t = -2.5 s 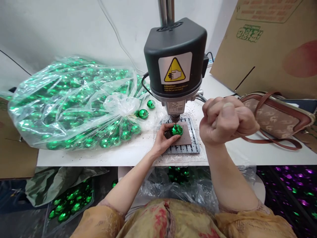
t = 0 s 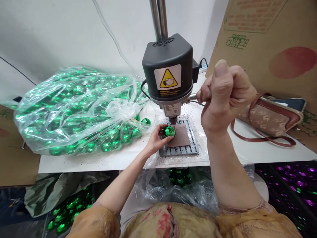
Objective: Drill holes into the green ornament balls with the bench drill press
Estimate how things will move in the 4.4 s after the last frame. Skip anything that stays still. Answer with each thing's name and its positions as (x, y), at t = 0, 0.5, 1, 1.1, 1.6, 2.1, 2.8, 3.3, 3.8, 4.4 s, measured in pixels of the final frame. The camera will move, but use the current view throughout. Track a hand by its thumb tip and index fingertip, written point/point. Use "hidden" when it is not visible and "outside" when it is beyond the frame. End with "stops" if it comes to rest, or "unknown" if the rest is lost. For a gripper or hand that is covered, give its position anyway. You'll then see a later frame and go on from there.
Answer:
shiny green ornament ball: (170, 132) (176, 132) (176, 131) (176, 131) (176, 131) (176, 131) (188, 171) hidden hidden hidden
shiny green ornament ball: (146, 122) (146, 122) (146, 122) (146, 122) (146, 122) (146, 122) (146, 122) (145, 123) (167, 136) (172, 128)
left hand: (174, 136)/(168, 126) (179, 136)/(175, 126) (181, 136)/(172, 127) (181, 137)/(172, 127) (180, 137)/(173, 127) (180, 137)/(173, 127) (195, 178)/(191, 160) (147, 123)/(148, 118) (166, 129)/(162, 127) (171, 127)/(168, 124)
right hand: (220, 64)/(217, 95) (222, 67)/(216, 97) (220, 81)/(217, 109) (219, 88)/(216, 114) (213, 108)/(215, 124) (207, 115)/(210, 127) (216, 54)/(218, 89) (219, 57)/(216, 91) (222, 61)/(215, 92) (222, 66)/(218, 96)

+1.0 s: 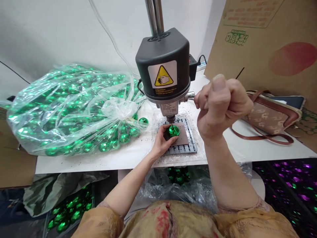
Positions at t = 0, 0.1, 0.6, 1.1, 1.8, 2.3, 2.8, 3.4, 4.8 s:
shiny green ornament ball: (174, 131) (174, 131) (173, 131) (173, 131) (185, 172) hidden hidden hidden hidden
shiny green ornament ball: (143, 122) (143, 122) (143, 122) (143, 122) (143, 122) (143, 122) (164, 136) (169, 128) (174, 131)
left hand: (179, 135)/(171, 126) (179, 136)/(171, 126) (179, 136)/(171, 126) (179, 136)/(171, 126) (193, 177)/(189, 160) (145, 122)/(146, 117) (164, 128)/(160, 126) (169, 126)/(166, 123) (177, 135)/(171, 126)
right hand: (218, 79)/(215, 108) (217, 87)/(214, 113) (211, 108)/(213, 123) (205, 115)/(208, 127) (214, 49)/(216, 88) (217, 52)/(213, 89) (220, 57)/(213, 90) (220, 62)/(216, 95) (216, 87)/(216, 114)

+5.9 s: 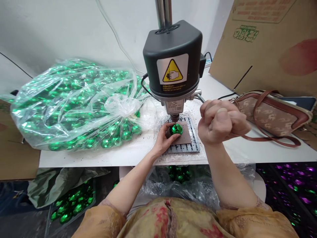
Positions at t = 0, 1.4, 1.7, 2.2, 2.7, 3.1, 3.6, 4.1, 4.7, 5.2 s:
shiny green ornament ball: hidden hidden (149, 113) (170, 125) (177, 130) (177, 130) (177, 130) (178, 130) (180, 153) hidden
right hand: (215, 114)/(218, 127) (240, 46)/(223, 86) (240, 47)/(223, 88) (240, 48)/(225, 87) (239, 52)/(226, 88) (231, 88)/(225, 115) (223, 103)/(220, 120) (217, 112)/(217, 125) (233, 41)/(226, 82) (238, 44)/(220, 86)

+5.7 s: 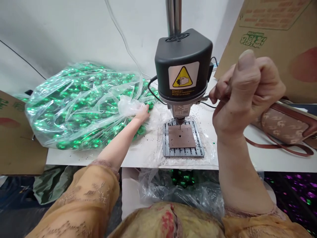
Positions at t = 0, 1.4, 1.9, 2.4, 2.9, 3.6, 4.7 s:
shiny green ornament ball: (149, 106) (174, 133) (181, 133) (181, 133) (181, 132) (192, 168) hidden
left hand: (153, 111)/(151, 107) (178, 138)/(173, 128) (185, 137)/(180, 126) (185, 137)/(179, 127) (185, 137)/(179, 127) (200, 173)/(192, 158) (159, 115)/(156, 107)
right hand: (247, 57)/(229, 94) (249, 65)/(234, 97) (250, 64)/(233, 99) (241, 96)/(232, 119) (228, 112)/(228, 126) (243, 56)/(235, 97) (246, 66)/(228, 102)

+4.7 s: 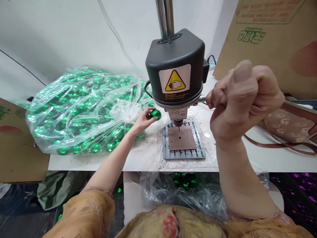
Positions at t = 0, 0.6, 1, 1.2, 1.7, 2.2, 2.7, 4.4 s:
drill press feed lever: (206, 100) (210, 103) (210, 103) (209, 103) (207, 103) (206, 105) (206, 106) (204, 96)
shiny green ornament ball: (156, 114) (175, 137) (183, 139) (184, 137) (183, 135) (183, 135) (182, 136) hidden
left hand: (158, 117)/(155, 109) (173, 132)/(168, 128) (183, 138)/(176, 129) stops
right hand: (243, 67)/(226, 105) (243, 71)/(232, 104) (246, 73)/(233, 105) (244, 76)/(233, 108) (239, 98)/(235, 121) (232, 114)/(228, 128) (219, 121)/(225, 135) (244, 41)/(229, 95)

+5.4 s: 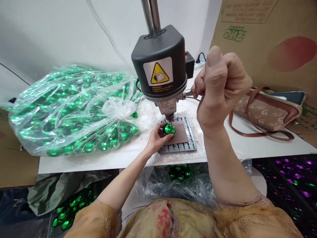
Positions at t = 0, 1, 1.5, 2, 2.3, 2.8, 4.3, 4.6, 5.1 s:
shiny green ornament ball: (169, 130) (173, 130) (174, 130) (172, 130) (191, 166) hidden hidden hidden hidden
shiny green ornament ball: hidden hidden hidden hidden hidden hidden (138, 113) (146, 113) (147, 119)
clear plastic bag of green balls: (74, 111) (74, 111) (74, 111) (74, 111) (74, 111) (74, 111) (70, 108) (60, 111) (60, 111)
left hand: (174, 133)/(169, 124) (178, 134)/(172, 124) (178, 135)/(172, 125) (177, 133)/(168, 125) (198, 178)/(196, 164) (135, 133)/(128, 128) (102, 133)/(97, 133) (150, 115)/(152, 110) (149, 114)/(150, 111)
right hand: (214, 51)/(212, 87) (213, 91)/(214, 114) (206, 106)/(208, 121) (206, 47)/(211, 84) (211, 42)/(206, 79) (211, 43)/(204, 83) (213, 41)/(207, 85) (210, 41)/(208, 83) (214, 44)/(208, 84)

